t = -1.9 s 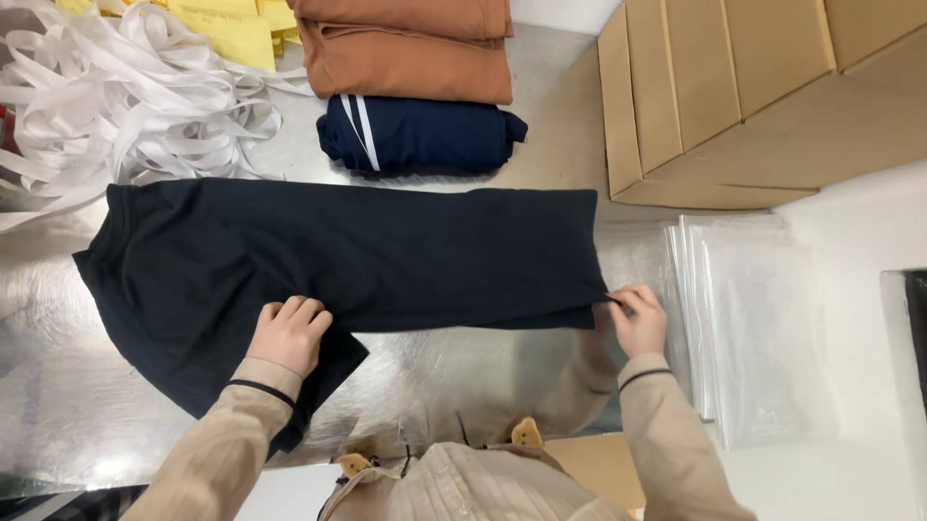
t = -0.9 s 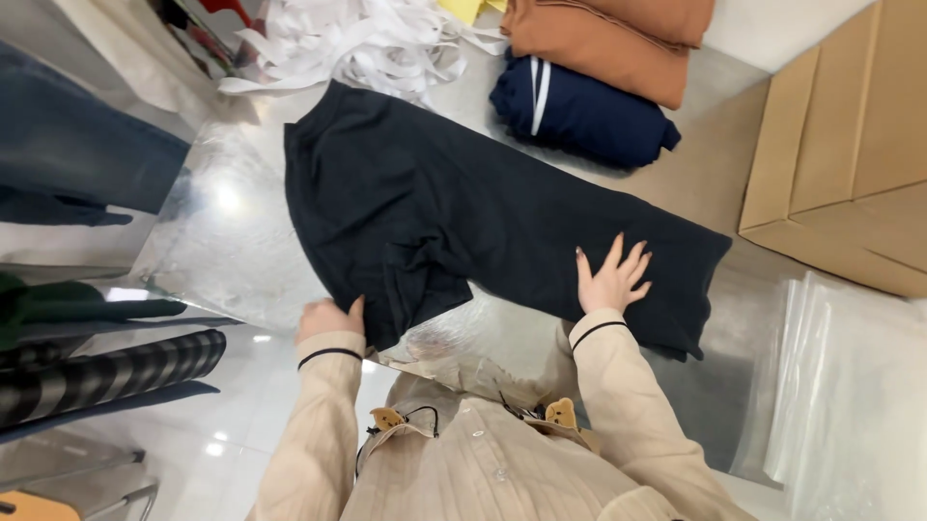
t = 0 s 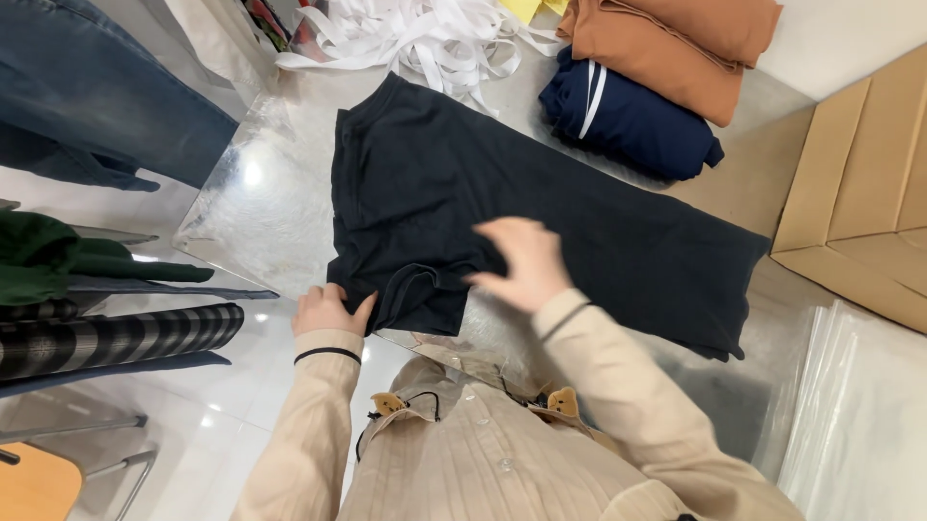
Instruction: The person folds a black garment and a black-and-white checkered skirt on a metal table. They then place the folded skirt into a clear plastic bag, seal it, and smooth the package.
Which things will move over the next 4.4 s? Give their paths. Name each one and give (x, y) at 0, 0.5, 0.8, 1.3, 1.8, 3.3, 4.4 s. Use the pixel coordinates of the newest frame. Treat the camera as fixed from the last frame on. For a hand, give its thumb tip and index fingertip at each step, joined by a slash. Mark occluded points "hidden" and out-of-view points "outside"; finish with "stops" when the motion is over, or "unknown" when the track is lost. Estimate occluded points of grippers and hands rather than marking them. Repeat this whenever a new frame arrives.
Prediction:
black T-shirt: (514, 210) (506, 225) (513, 225) (524, 226) (533, 217) (474, 201) (505, 226)
left hand: (372, 300)/(342, 301) (340, 305)/(330, 315) (320, 306)/(322, 260) (355, 284)/(381, 281) (375, 202)/(344, 190) (373, 219)/(357, 215) (399, 236)/(388, 218)
right hand: (473, 279)/(476, 225) (434, 329)/(441, 323) (446, 344)/(429, 305) (455, 315)/(457, 306) (491, 214)/(507, 177) outside (413, 144)/(400, 127)

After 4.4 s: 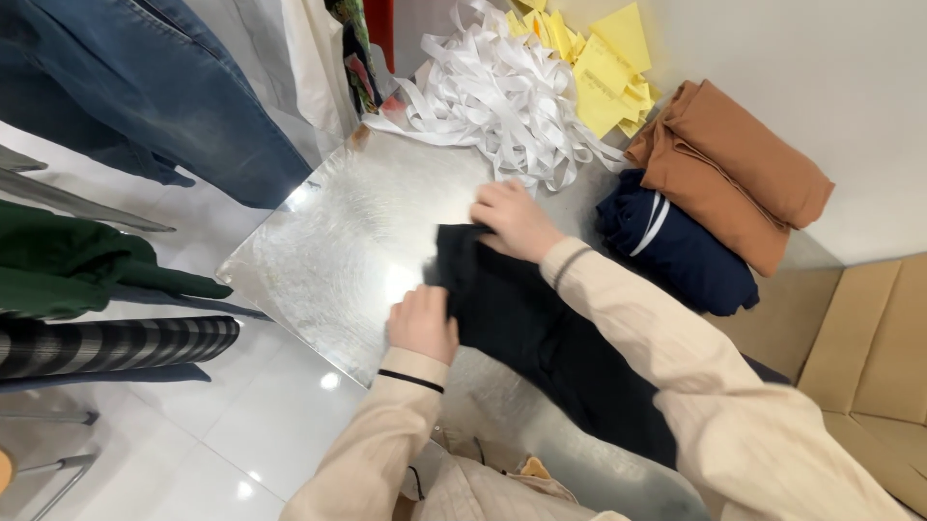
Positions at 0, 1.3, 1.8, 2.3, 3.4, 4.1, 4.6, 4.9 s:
black T-shirt: (558, 340) (585, 356) (591, 359) (611, 370) (633, 396) (663, 413) (650, 419) (643, 415)
left hand: (448, 322)/(443, 303) (520, 376)/(526, 334) (528, 352)/(497, 320) (544, 365)/(549, 337) (570, 389)/(568, 341) (632, 454)/(652, 421) (640, 473)/(640, 408) (631, 452)/(635, 401)
right hand: (483, 236)/(477, 221) (587, 294)/(576, 273) (579, 295)/(540, 257) (610, 305)/(604, 276) (631, 311)/(609, 299) (688, 394)/(683, 357) (628, 365)/(636, 335) (637, 346)/(648, 324)

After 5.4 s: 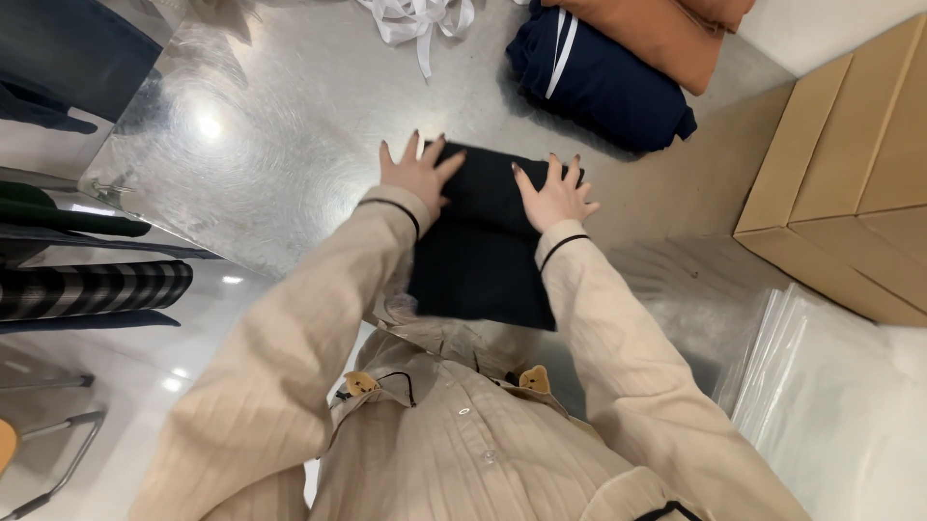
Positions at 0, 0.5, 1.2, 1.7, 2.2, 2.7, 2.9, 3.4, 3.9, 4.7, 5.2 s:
black T-shirt: (482, 229) (490, 229) (513, 171) (510, 175) (506, 183) (608, 92) outside outside outside stops
left hand: (443, 203)/(464, 156) (442, 200)/(483, 139) (470, 197)/(475, 166) (503, 177)/(500, 132) (471, 159)/(434, 155) (572, 50)/(532, 39) outside outside outside (501, 200)/(488, 157) (477, 260)/(465, 220)
right hand: (515, 168)/(552, 157) (524, 219)/(531, 164) (535, 220)/(555, 194) (523, 189)/(542, 147) (560, 178)/(584, 177) (688, 91)/(714, 78) outside outside outside (561, 208)/(592, 187) (554, 219)/(584, 199)

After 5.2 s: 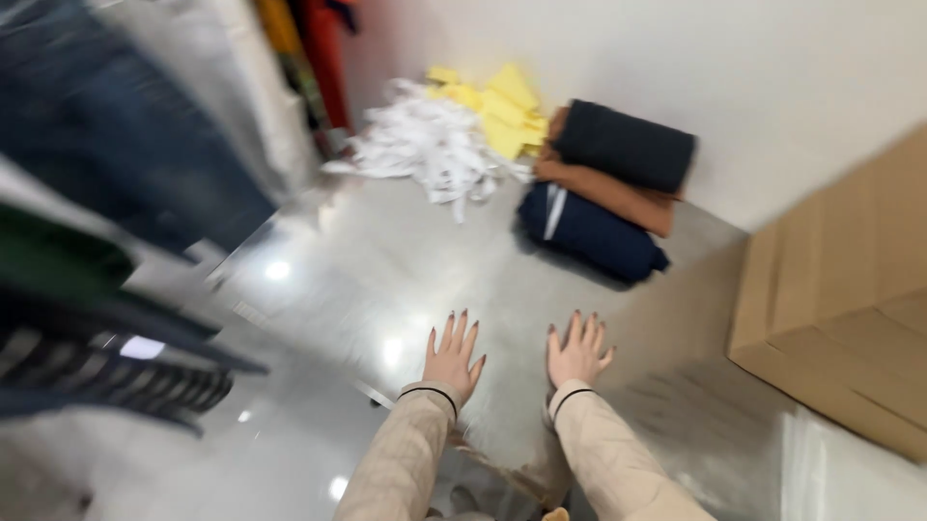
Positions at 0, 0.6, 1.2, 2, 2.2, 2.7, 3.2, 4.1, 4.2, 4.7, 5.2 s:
black-and-white checkered skirt: (123, 376) (123, 376) (123, 376) (123, 376) (123, 376) (123, 376) (123, 376) outside outside (59, 295) (108, 329)
left hand: (486, 357)/(477, 323) (348, 442)/(314, 426) outside outside outside outside outside outside outside outside outside
right hand: (551, 330)/(575, 316) (364, 426)/(379, 383) outside outside outside outside outside outside outside outside outside

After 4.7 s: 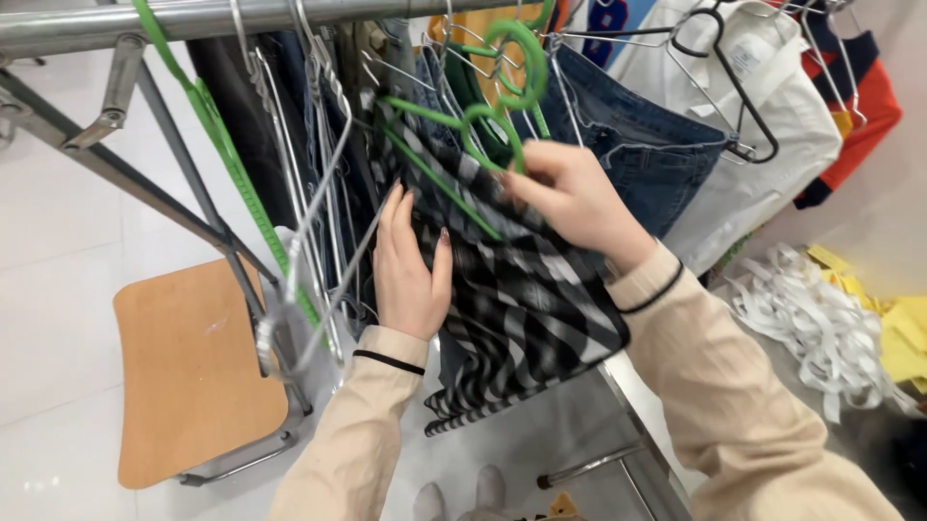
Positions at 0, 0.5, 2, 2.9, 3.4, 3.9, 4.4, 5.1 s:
black-and-white checkered skirt: (507, 297) (530, 349) (607, 433) (544, 411) (451, 406) (463, 387) (469, 392) (500, 380)
green plastic hanger: (485, 152) (521, 209) (639, 369) (665, 338) (692, 309) (539, 209) (426, 132) (432, 177)
left hand: (442, 234)/(411, 193) (457, 233)/(428, 220) (535, 344)/(524, 315) (424, 315)/(435, 308) (461, 325)/(456, 318) (469, 305)/(463, 308) (463, 294)/(461, 297) (530, 288)/(515, 290)
right hand: (505, 180)/(513, 199) (550, 254)/(552, 272) (707, 409)/(712, 432) (725, 387)/(712, 397) (769, 319)/(765, 377) (573, 184)/(596, 238) (408, 92)/(427, 132) (638, 329)/(634, 329)

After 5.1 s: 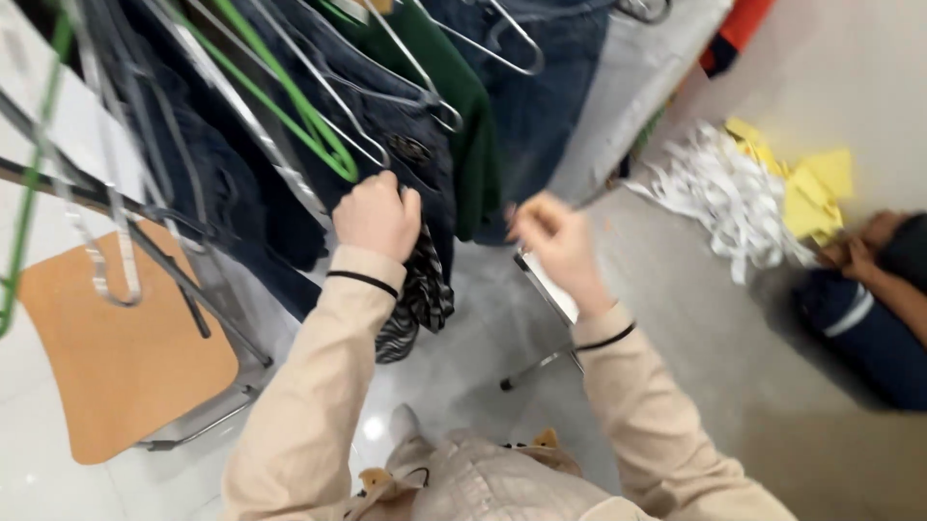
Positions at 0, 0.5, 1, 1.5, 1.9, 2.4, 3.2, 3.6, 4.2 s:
black-and-white checkered skirt: (416, 297) (483, 315) (638, 411) (858, 519) outside (792, 445) (793, 425) (776, 442) (851, 422)
left hand: (406, 192)/(395, 198) (485, 223)/(465, 230) (590, 279)/(585, 297) (893, 367)/(843, 362) outside (804, 348)/(788, 333) (867, 370)/(801, 358) (844, 385)/(827, 377) outside
right hand: (518, 217)/(515, 218) (507, 336)/(512, 323) (780, 462)/(785, 443) outside outside outside (858, 372)/(855, 363) (900, 424)/(905, 413) outside

